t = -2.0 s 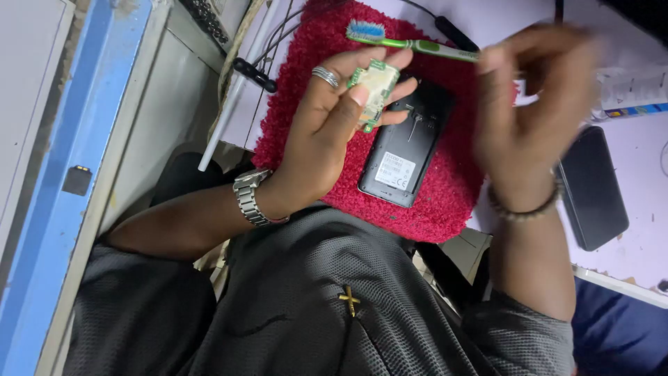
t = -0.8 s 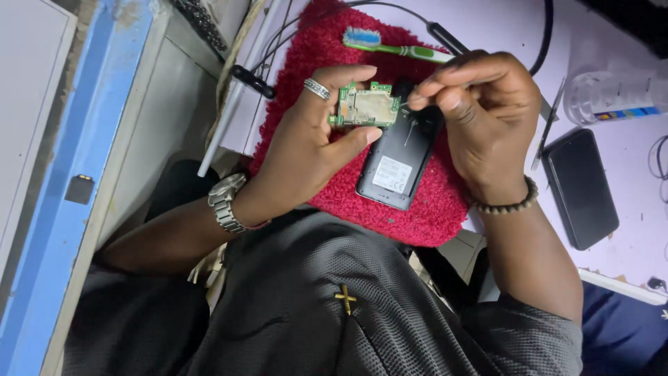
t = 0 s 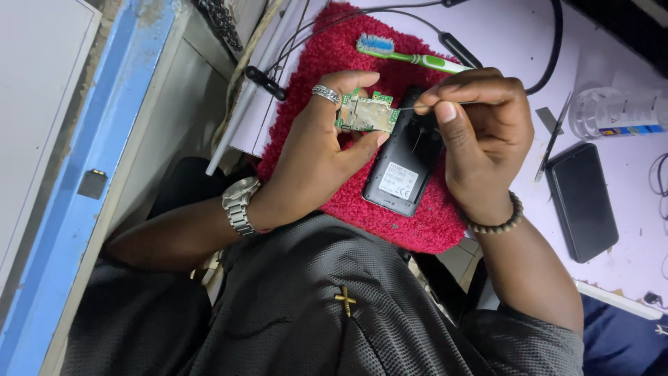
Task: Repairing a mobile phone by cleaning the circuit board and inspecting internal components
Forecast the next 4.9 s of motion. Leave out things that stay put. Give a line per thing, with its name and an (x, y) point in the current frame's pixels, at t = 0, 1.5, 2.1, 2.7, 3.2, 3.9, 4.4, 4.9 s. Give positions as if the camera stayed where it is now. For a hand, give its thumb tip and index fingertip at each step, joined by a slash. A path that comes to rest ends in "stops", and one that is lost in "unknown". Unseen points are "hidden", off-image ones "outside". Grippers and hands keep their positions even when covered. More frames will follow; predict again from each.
green circuit board with metal shield: (367, 113) (367, 113) (365, 113) (371, 116) (380, 123) (388, 128) (402, 133) (398, 135)
metal tweezers: (554, 136) (554, 136) (554, 136) (554, 136) (554, 136) (554, 136) (573, 127) (571, 128)
thin metal needle: (408, 109) (394, 106) (390, 106) hidden hidden hidden hidden hidden
left hand: (382, 135)/(375, 78) (379, 136)/(372, 78) (380, 135)/(368, 77) (381, 135)/(374, 84) (396, 142)/(381, 98) (402, 147)/(389, 106) (399, 151)/(393, 98) (402, 152)/(403, 119)
right hand: (445, 102)/(454, 98) (421, 100)/(441, 98) (414, 96)/(433, 98) (517, 55)/(537, 49) (567, 106)/(588, 113) (528, 105)/(554, 110) (568, 128)/(583, 128) (560, 146)/(564, 128)

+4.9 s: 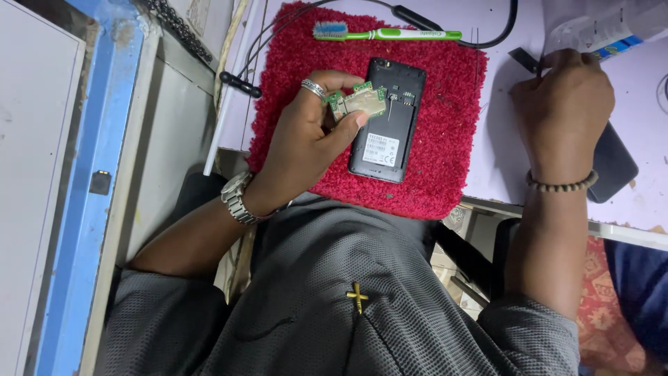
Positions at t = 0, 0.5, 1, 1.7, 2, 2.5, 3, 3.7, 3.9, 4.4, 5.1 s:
green circuit board with metal shield: (358, 102) (362, 106) (363, 108) (362, 109) (362, 110) (353, 106) (364, 116) stops
metal tweezers: (541, 65) (538, 56) (533, 41) (501, 48) (455, 83) (391, 116) (381, 114) (380, 102) stops
left hand: (364, 117)/(360, 87) (364, 120)/(359, 93) (364, 120)/(359, 95) (364, 121)/(359, 98) (365, 121)/(366, 100) (357, 113)/(351, 100) (365, 123)/(372, 110) (361, 120)/(372, 105) stops
right hand: (542, 89)/(543, 70) (532, 44)/(531, 50) (522, 66)/(527, 6) (501, 64)/(482, 54) (463, 83)/(455, 63) (392, 119)/(399, 99) (390, 114)/(400, 118) (393, 106)/(396, 104) (391, 106)/(396, 108) (390, 106)/(395, 109) (390, 104)/(395, 100)

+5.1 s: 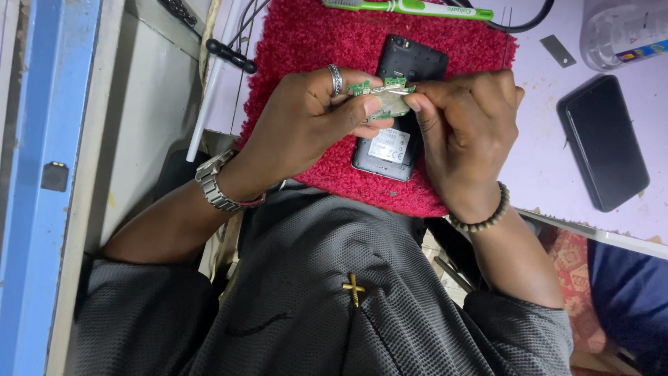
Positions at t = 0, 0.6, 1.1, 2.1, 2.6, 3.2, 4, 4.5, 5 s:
metal tweezers: (405, 90) (401, 92) (403, 90) (400, 97) (400, 97) (394, 98) (397, 95) stops
right hand: (412, 93)/(416, 87) (408, 96)/(414, 91) (411, 93)/(415, 87) (408, 99)/(414, 96) (409, 96)/(413, 94) (404, 99)/(410, 100) (407, 95)/(411, 96) stops

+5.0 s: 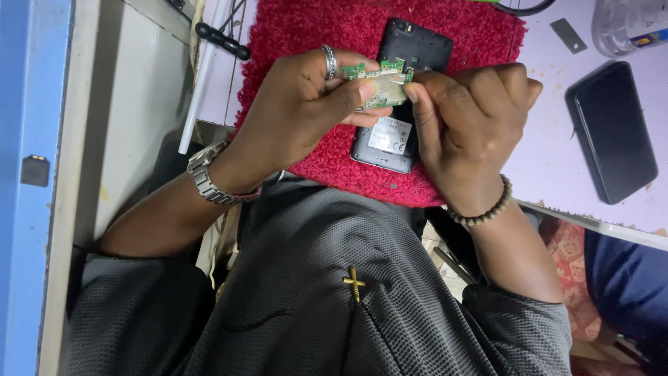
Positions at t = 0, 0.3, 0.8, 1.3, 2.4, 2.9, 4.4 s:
right hand: (411, 81)/(418, 81) (408, 89)/(416, 85) (417, 79)/(422, 80) (399, 86)/(418, 84) (418, 82)/(438, 105) (416, 84)/(434, 106) (413, 84)/(440, 104)

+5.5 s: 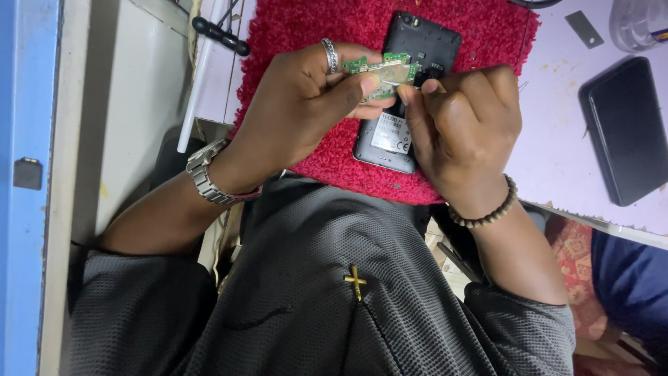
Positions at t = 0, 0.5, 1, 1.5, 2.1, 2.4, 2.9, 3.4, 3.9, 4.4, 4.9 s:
green circuit board with metal shield: (382, 77) (380, 75) (380, 71) (381, 73) (381, 72) (381, 73) (383, 68) (389, 86) (373, 55) (371, 49) (370, 48)
metal tweezers: (400, 85) (401, 89) (408, 83) (408, 86) (411, 84) (408, 86) (439, 83) (432, 84) (429, 75) (396, 73) (407, 60)
left hand: (376, 82)/(388, 62) (373, 80)/(388, 60) (371, 75)/(383, 50) (370, 78)/(386, 53) (369, 79)/(377, 52) (372, 78)/(381, 52) (367, 73)/(381, 51) (377, 100)/(402, 74) (361, 77)/(377, 31) (359, 72)/(381, 34) (360, 73)/(378, 41)
right hand: (412, 85)/(435, 103) (403, 88)/(436, 108) (406, 84)/(435, 104) (405, 86)/(435, 105) (406, 85)/(438, 107) (406, 87)/(437, 109) (418, 93)/(454, 80) (427, 88)/(430, 77) (436, 90)/(440, 52) (426, 102)/(405, 67) (422, 83)/(420, 59)

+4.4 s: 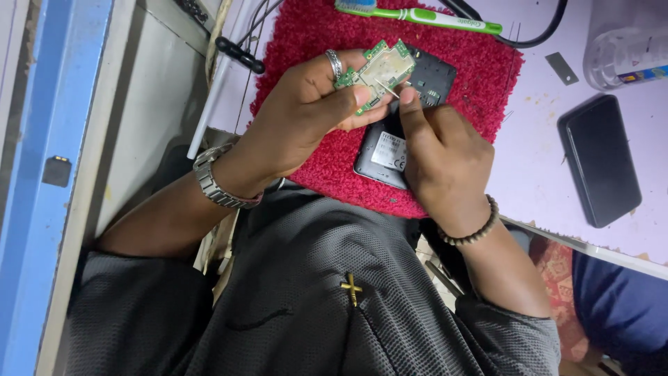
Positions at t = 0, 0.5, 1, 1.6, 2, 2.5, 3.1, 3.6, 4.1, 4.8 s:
metal tweezers: (398, 96) (409, 85) (406, 85) (408, 82) (408, 83) (408, 84) (409, 78) (406, 81) (433, 70) (444, 61)
left hand: (367, 93)/(387, 61) (369, 94)/(384, 67) (368, 92)/(383, 67) (368, 94)/(386, 64) (369, 93)/(387, 62) (370, 94)/(386, 66) (371, 94)/(385, 59) (369, 96)/(383, 65) (370, 91)/(388, 60) (366, 91)/(376, 74)
right hand: (424, 123)/(406, 91) (422, 106)/(421, 85) (422, 110)/(416, 86) (423, 106)/(419, 80) (423, 107)/(420, 81) (416, 102)/(417, 86) (419, 103)/(416, 83) (415, 105)/(414, 81) (448, 102)/(440, 92) (462, 92)/(450, 96)

